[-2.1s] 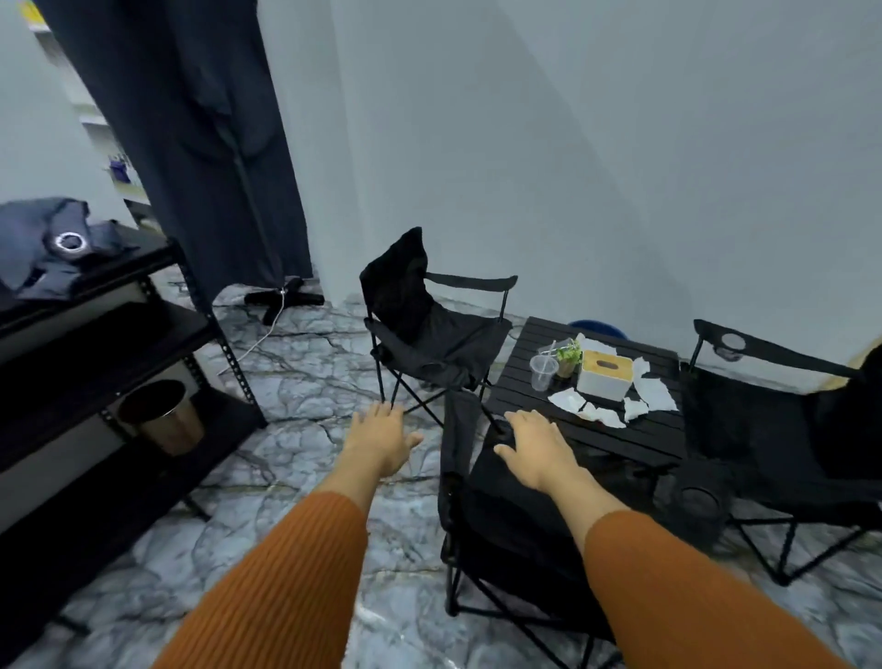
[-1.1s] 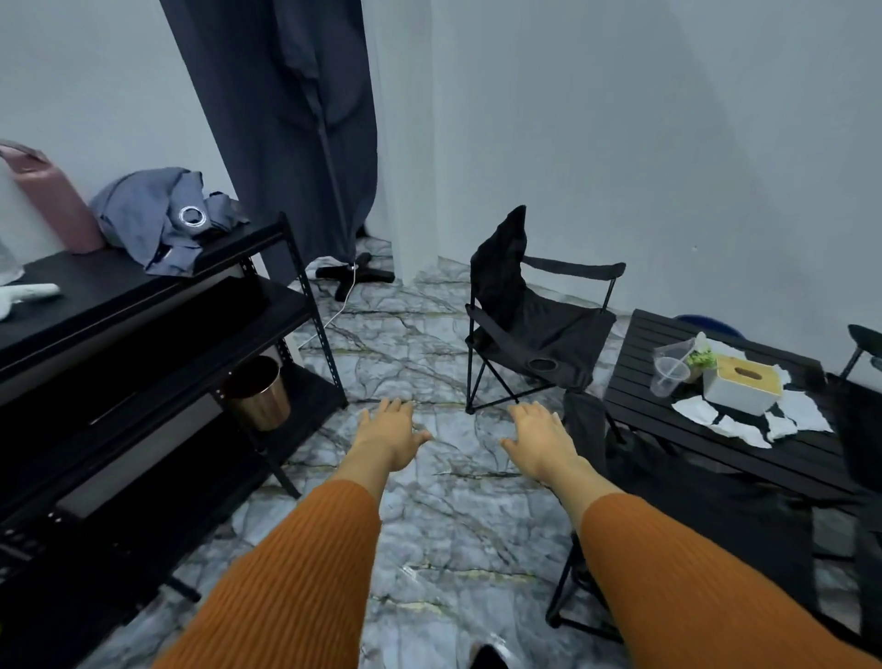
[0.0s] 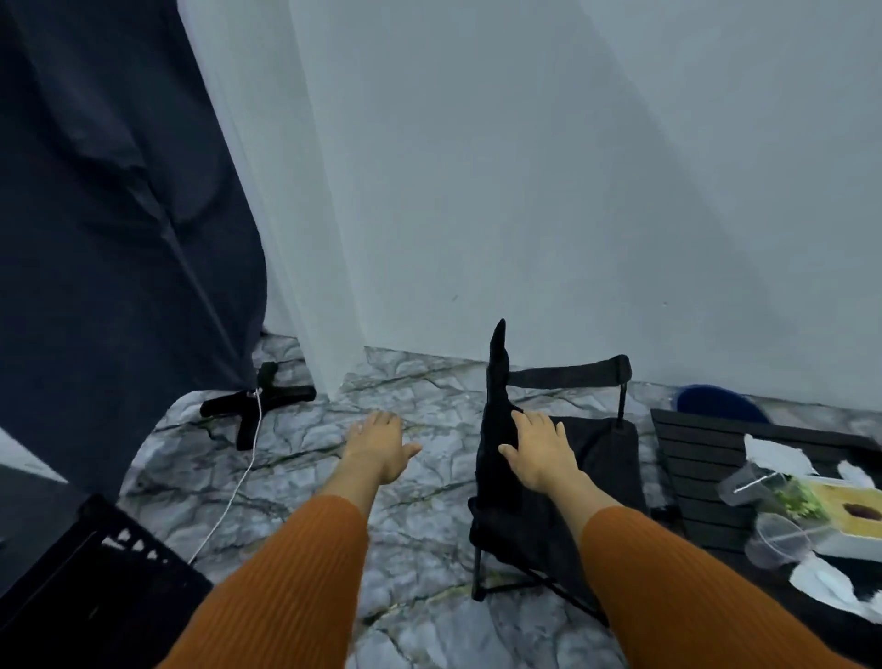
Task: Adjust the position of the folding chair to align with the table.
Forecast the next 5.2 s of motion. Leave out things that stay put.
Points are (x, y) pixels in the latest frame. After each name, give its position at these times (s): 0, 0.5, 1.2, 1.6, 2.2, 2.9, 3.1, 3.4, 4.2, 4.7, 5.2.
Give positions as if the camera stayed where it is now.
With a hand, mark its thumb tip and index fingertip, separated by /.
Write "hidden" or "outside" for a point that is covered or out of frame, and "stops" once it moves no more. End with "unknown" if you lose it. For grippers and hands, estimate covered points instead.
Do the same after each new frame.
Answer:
black folding chair: (551, 490) (551, 490) (551, 490) (551, 490) (557, 466) (580, 457) (583, 454) (572, 445) (584, 495) stops
left hand: (418, 441)/(396, 413) (472, 341)/(464, 323) (607, 323)/(615, 310) (595, 330)/(617, 324) (484, 338)/(491, 341) (521, 322)/(525, 339) (528, 324)/(533, 337) (521, 322)/(527, 330) (611, 421)/(628, 427) (616, 477)/(645, 471) (591, 465)/(616, 461)
right hand: (503, 442)/(517, 409) (529, 368)/(549, 352) (629, 361)/(660, 357) (592, 378)/(623, 390) (462, 422)/(473, 435) (506, 449)/(515, 450) (509, 450)/(520, 449) (508, 432)/(508, 432) (605, 462)/(631, 480) (620, 501)/(657, 519) (592, 499)/(623, 529)

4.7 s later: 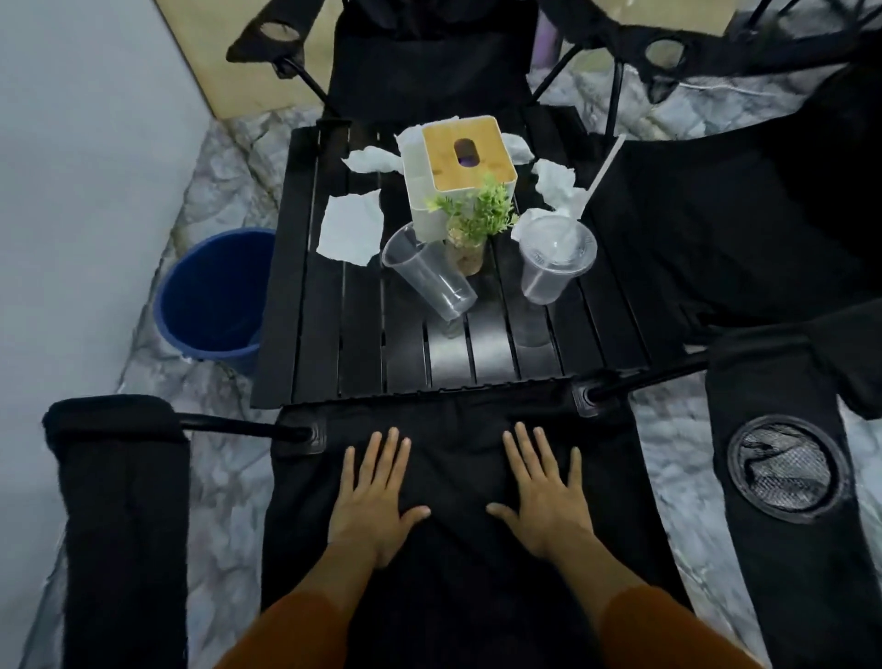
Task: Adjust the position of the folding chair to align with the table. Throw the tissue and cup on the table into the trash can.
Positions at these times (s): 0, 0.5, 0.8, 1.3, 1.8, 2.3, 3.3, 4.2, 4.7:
left hand: (428, 499)/(399, 437) (416, 563)/(387, 497) (419, 563)/(391, 498) (342, 616)/(311, 533) unknown
right hand: (488, 496)/(512, 429) (518, 565)/(545, 492) (522, 568)/(543, 494) (621, 636)/(618, 547) unknown

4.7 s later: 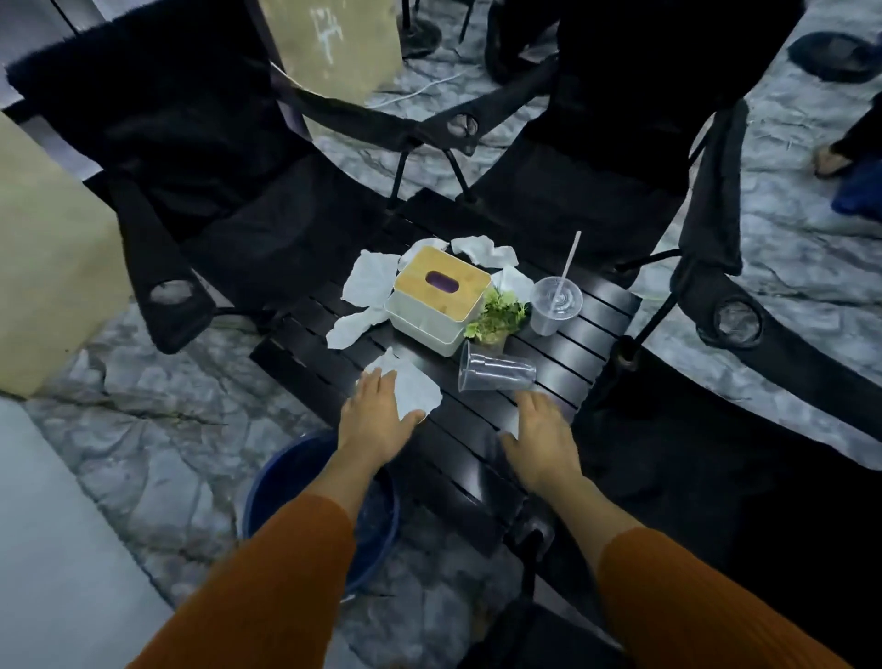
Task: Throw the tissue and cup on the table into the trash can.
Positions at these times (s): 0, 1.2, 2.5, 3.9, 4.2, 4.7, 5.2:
clear plastic cup: (496, 370) (356, 470) (346, 539) stops
flat white tissue: (408, 385) (294, 491) (341, 503) (341, 503) hidden hidden hidden
long crumpled white tissue: (354, 327) (354, 327) (354, 327) (308, 464) (326, 515) hidden hidden
square white tissue: (371, 279) (371, 279) (371, 279) (257, 447) (294, 520) hidden hidden
left hand: (422, 408)/(390, 367) (265, 513)/(272, 513) (331, 314)/(326, 299) (255, 465)/(250, 475) (276, 526)/(279, 524) (286, 466)/(281, 441) (439, 307)/(440, 288)
right hand: (502, 430)/(516, 390) (340, 514)/(361, 473) (348, 336)/(373, 317) (319, 457)/(320, 451) (337, 503)/(340, 487) (371, 459)/(376, 444) (528, 377)/(538, 364)

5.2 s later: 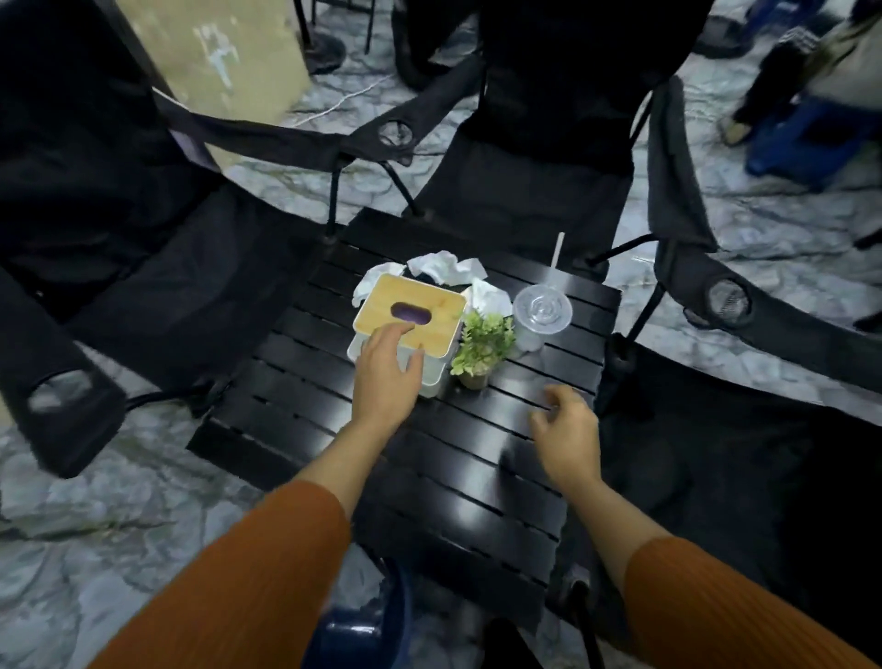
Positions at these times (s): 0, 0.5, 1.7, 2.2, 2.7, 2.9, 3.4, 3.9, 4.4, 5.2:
lidded plastic cup with straw: (540, 316) (539, 326) (504, 305) (360, 471) (349, 586) (336, 591) stops
crumpled white tissue: (487, 299) (490, 299) (404, 279) (192, 553) outside outside (249, 652) hidden hidden hidden
crumpled white tissue: (375, 280) (375, 280) (375, 280) (375, 280) (375, 280) (375, 280) (375, 280) (380, 279) (387, 296) (233, 324)
crumpled white tissue: (446, 268) (446, 268) (446, 268) (446, 268) (446, 268) (446, 268) (446, 268) (438, 260) (434, 281) (287, 294)
left hand: (418, 350)/(415, 326) (489, 297)/(488, 272) (399, 292)/(391, 289) (207, 562)/(195, 561) outside outside (246, 430)/(240, 423) (362, 274)/(359, 264) (380, 288)/(380, 282) (209, 328)/(208, 327)
right hand: (538, 410)/(543, 391) (517, 345)/(560, 315) (463, 327)/(501, 285) (270, 583)/(305, 504) outside/(338, 591) outside/(329, 598) (330, 400)/(333, 390) (457, 259)/(457, 248) (452, 283)/(446, 275) (311, 300)/(303, 296)

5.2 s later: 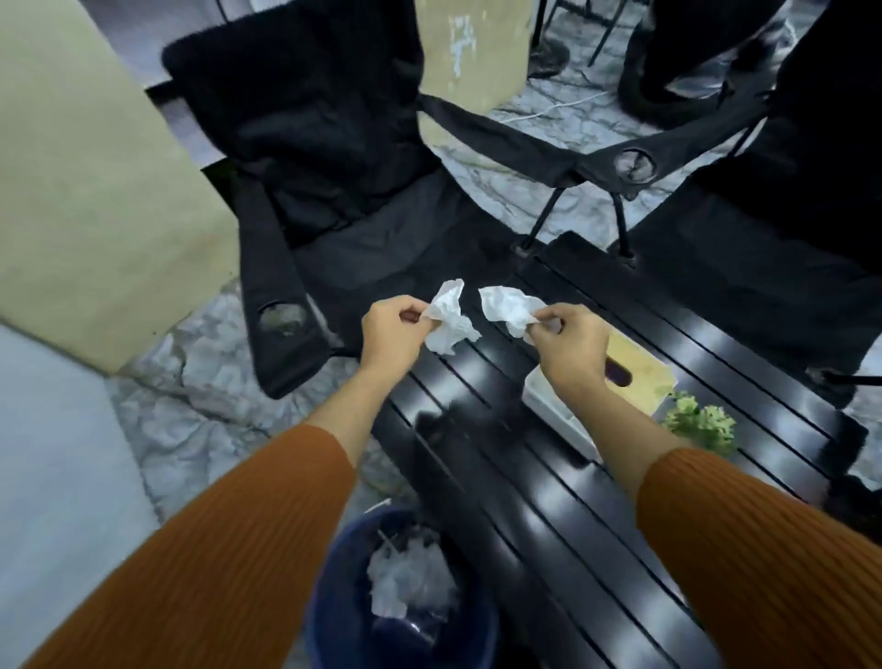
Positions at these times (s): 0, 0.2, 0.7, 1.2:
crumpled white tissue: (449, 317) (359, 376) (337, 606) outside
crumpled white tissue: (511, 308) (427, 367) (396, 574) (393, 642)
left hand: (438, 318)/(438, 317) (347, 383)/(342, 384) (332, 620)/(327, 633) outside/(365, 661)
right hand: (541, 326)/(532, 318) (446, 393)/(446, 389) (410, 597)/(413, 596) (415, 650)/(422, 622)

